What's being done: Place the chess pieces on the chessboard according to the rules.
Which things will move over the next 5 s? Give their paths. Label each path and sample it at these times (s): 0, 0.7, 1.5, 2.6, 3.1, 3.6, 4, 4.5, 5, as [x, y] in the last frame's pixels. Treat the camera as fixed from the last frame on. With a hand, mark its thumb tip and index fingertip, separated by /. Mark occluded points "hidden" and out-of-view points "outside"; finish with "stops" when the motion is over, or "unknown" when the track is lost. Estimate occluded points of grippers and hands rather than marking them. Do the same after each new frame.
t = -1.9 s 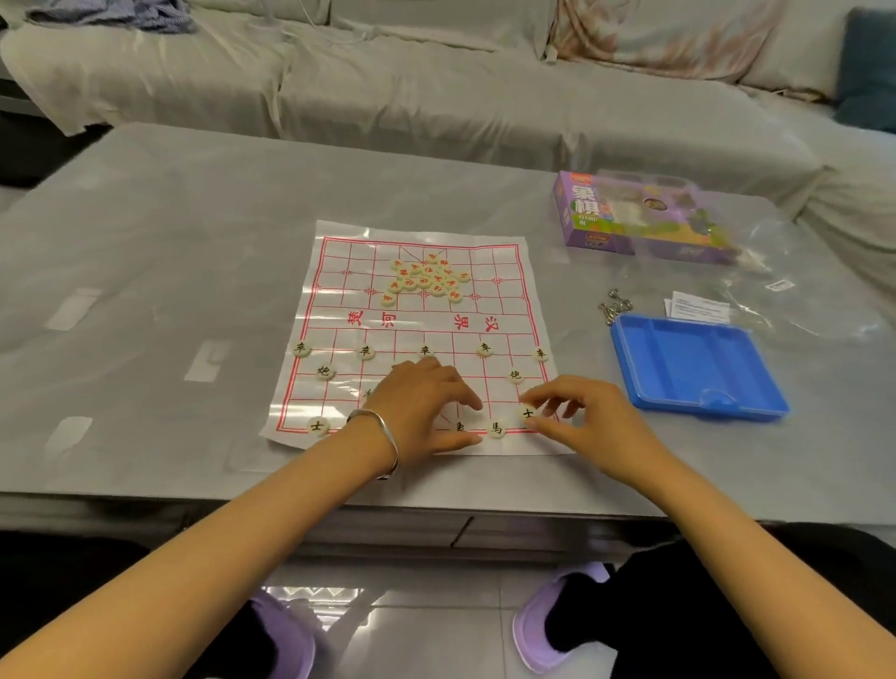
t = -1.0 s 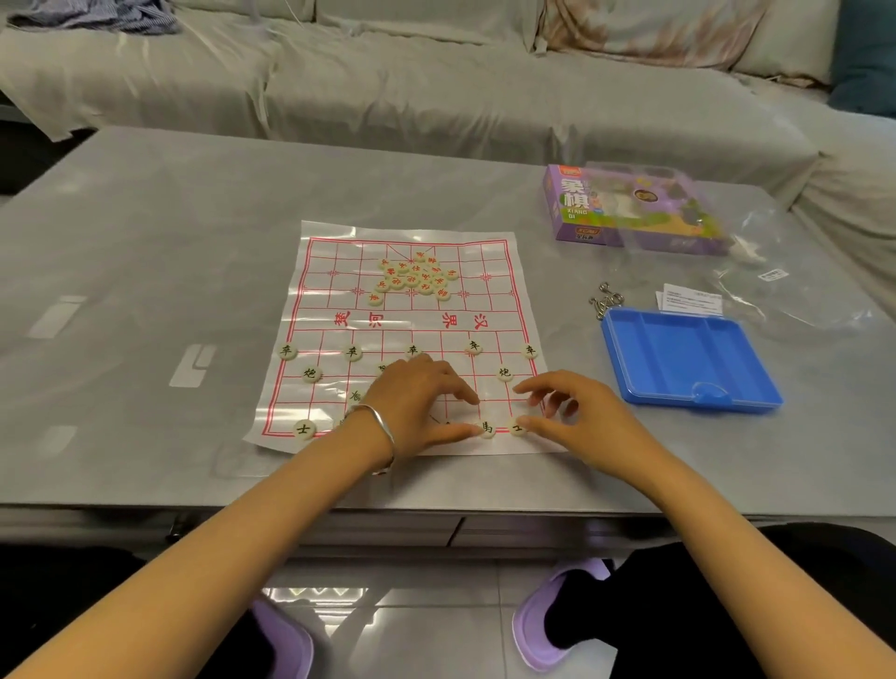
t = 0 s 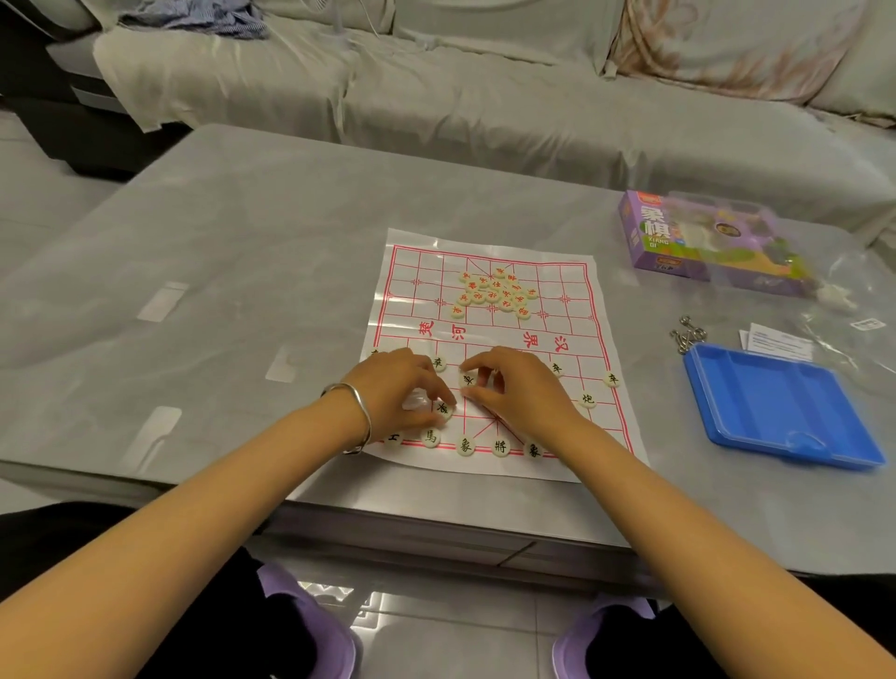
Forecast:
black chariot chess piece: [442, 407] [376, 397] [356, 429] stops
black chariot chess piece: [469, 378] [437, 383] [391, 376] [423, 399] [429, 388] [512, 398] [488, 406] [478, 408] [525, 404]
left hand: [451, 413]/[460, 392] [382, 404]/[385, 385] [370, 444]/[366, 409] [363, 443]/[366, 416] [370, 419]/[367, 394] [370, 440]/[375, 415] [379, 441]/[385, 408] [435, 444]/[434, 416] [442, 446]/[445, 408]
right hand: [461, 383]/[457, 362] [432, 388]/[428, 370] [376, 374]/[389, 358] [415, 403]/[415, 384] [421, 390]/[421, 373] [507, 403]/[505, 385] [482, 411]/[480, 396] [474, 412]/[474, 396] [523, 411]/[520, 393]

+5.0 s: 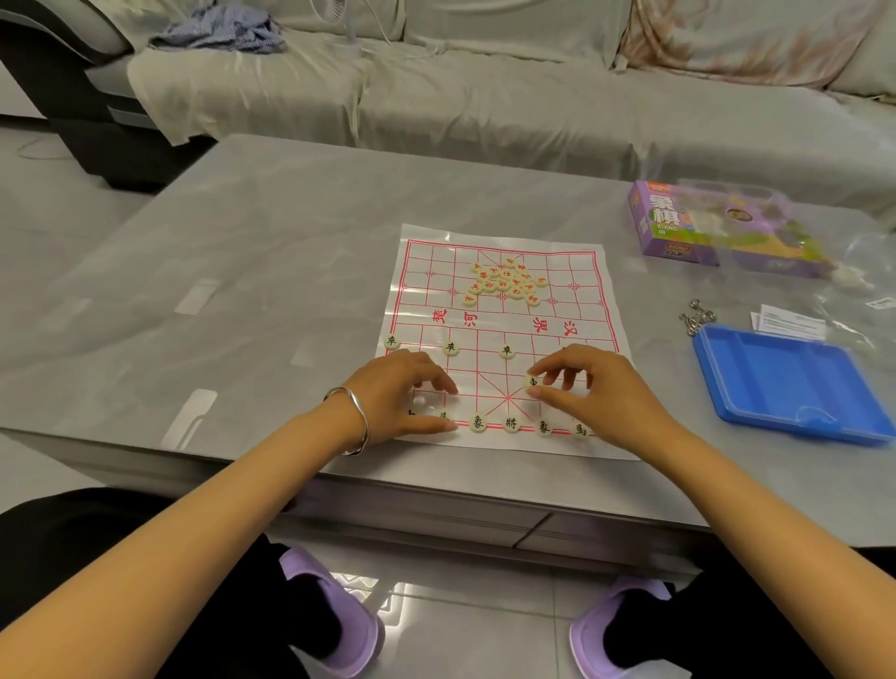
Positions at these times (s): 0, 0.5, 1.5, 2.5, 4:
black chariot chess piece: [533, 382] [638, 426] [643, 437] stops
left hand: [456, 422]/[458, 388] [597, 441]/[592, 399] [584, 419]/[578, 384] [497, 299]/[483, 263] [479, 251]/[479, 244]
right hand: [532, 388]/[529, 371] [636, 433]/[633, 415] [653, 420]/[655, 397] [532, 298]/[542, 292] [497, 244]/[498, 243]

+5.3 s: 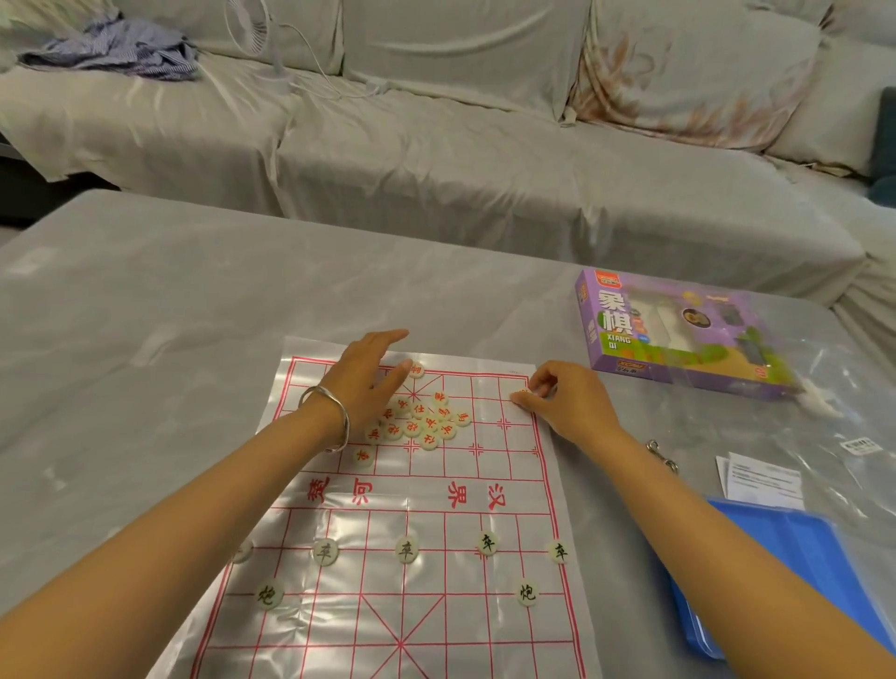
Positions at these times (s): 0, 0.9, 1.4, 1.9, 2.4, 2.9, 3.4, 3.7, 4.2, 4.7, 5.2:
red chariot chess piece: hidden hidden hidden hidden hidden [394, 440] [313, 422] [287, 372] [293, 361] stops
left hand: [411, 359]/[406, 326] [383, 378]/[386, 362] [372, 400]/[389, 379] [375, 455]/[370, 426] [366, 463]/[372, 419] [389, 465]/[396, 420] [321, 423]/[320, 409] [293, 372]/[288, 352] [297, 360]/[291, 335] [331, 377]/[327, 349] [388, 450]/[389, 420]
right hand: [511, 390]/[528, 383] [521, 376]/[527, 368] [454, 398]/[446, 390] [443, 445]/[432, 414] [448, 459]/[439, 425] [437, 471]/[424, 442] [410, 434]/[405, 398] [355, 403]/[355, 367] [349, 407]/[348, 384] [421, 377]/[413, 350] [462, 430]/[455, 405]

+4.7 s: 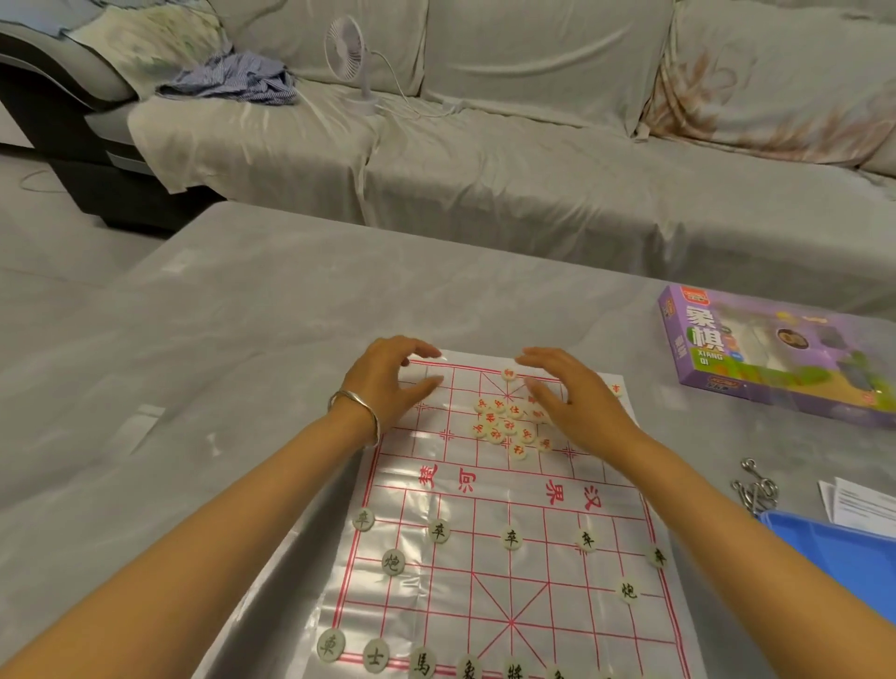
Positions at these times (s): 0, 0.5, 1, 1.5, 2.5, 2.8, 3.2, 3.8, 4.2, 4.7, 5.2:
red soldier chess piece: hidden hidden [479, 445] [395, 430] [385, 427] stops
red soldier chess piece: hidden hidden hidden hidden hidden hidden hidden [527, 435] [435, 436] [438, 426] [445, 428]
left hand: [440, 373]/[435, 348] [488, 445]/[489, 417] [486, 446]/[479, 429] [397, 437]/[396, 404] [389, 431]/[387, 413] [390, 430]/[386, 408] [470, 444]/[465, 410] [447, 435]/[444, 413] [409, 443]/[404, 396] [413, 438]/[403, 388] [417, 438]/[409, 390]
right hand: [523, 379]/[513, 354] [561, 431]/[552, 407] [539, 446]/[533, 425] [449, 433]/[440, 410] [442, 444]/[424, 419] [444, 445]/[426, 420] [546, 439]/[545, 424] [517, 430]/[524, 421] [434, 434]/[428, 425] [429, 423]/[436, 403] [439, 428]/[438, 405]

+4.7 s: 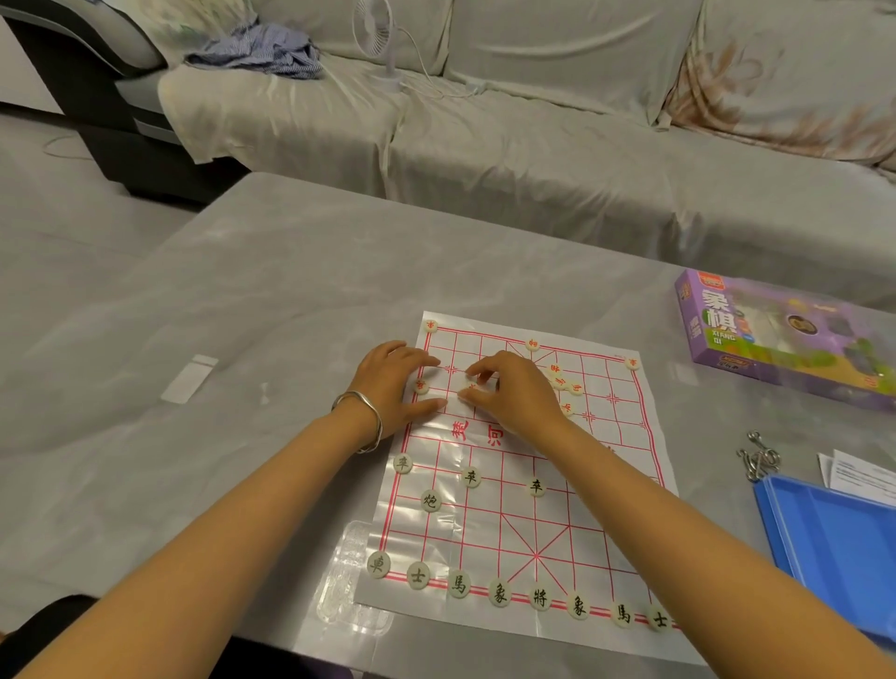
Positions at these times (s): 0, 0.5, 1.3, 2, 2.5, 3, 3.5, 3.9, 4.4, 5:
red soldier chess piece: hidden hidden [551, 419] [538, 420] [533, 407] stops
red soldier chess piece: hidden hidden hidden hidden hidden hidden [541, 364] [597, 362] [589, 408] [591, 414]
left hand: [446, 397]/[436, 352] [450, 397]/[442, 354] [540, 453]/[551, 406] [501, 395]/[485, 347] [491, 413]/[486, 371] [506, 375]/[504, 359] [522, 363]/[512, 343] [592, 369]/[581, 337] [546, 404]/[538, 377] [543, 405]/[531, 384]
right hand: [460, 384]/[466, 367] [470, 389]/[469, 369] [570, 412]/[558, 392] [523, 421]/[532, 409] [526, 401]/[533, 389] [576, 376]/[571, 367] [539, 358]/[535, 353] [599, 357]/[588, 352] [589, 402]/[582, 393] [589, 414]/[587, 398]

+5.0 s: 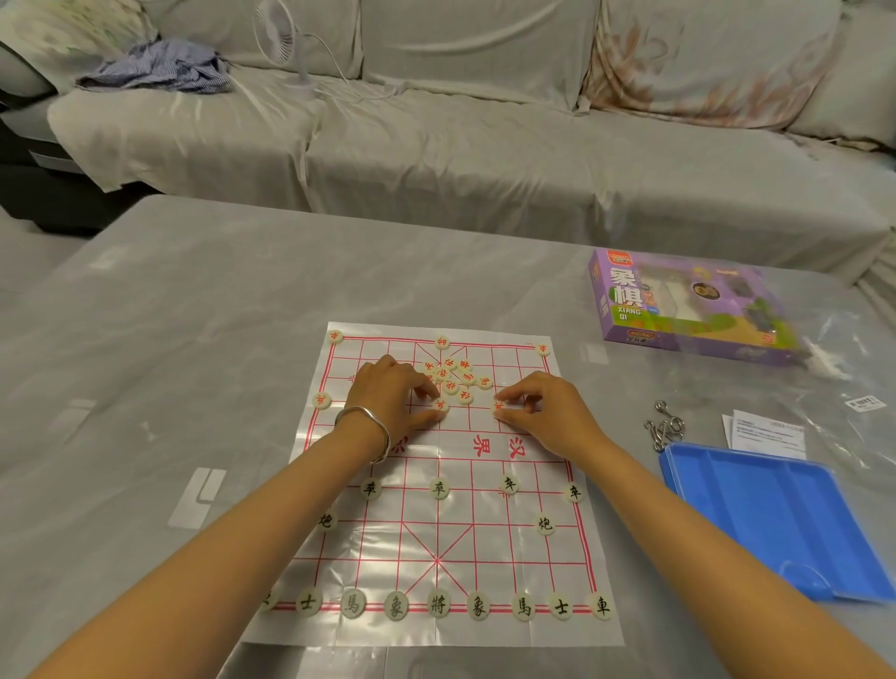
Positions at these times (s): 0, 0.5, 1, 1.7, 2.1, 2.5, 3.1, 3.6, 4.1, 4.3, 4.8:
red soldier chess piece: hidden hidden hidden [466, 375] [553, 396] [559, 412] [558, 413] [555, 411] hidden hidden hidden
left hand: [448, 404]/[439, 383] [428, 359]/[419, 346] [432, 370]/[432, 358] [459, 373]/[461, 336] [492, 382]/[488, 357] [473, 383]/[474, 365] [506, 415]/[501, 386] [487, 397]/[483, 371] [431, 377]/[426, 361] [435, 383]/[431, 370] [448, 371]/[439, 359]
right hand: [497, 406]/[496, 391] [465, 365]/[464, 356] [472, 362]/[468, 356] [470, 356]/[471, 346] [554, 387]/[549, 378] [555, 391]/[550, 397] [550, 422]/[550, 398] [554, 411]/[550, 392] [471, 368]/[474, 357] [466, 368]/[470, 355] [476, 362]/[475, 354]

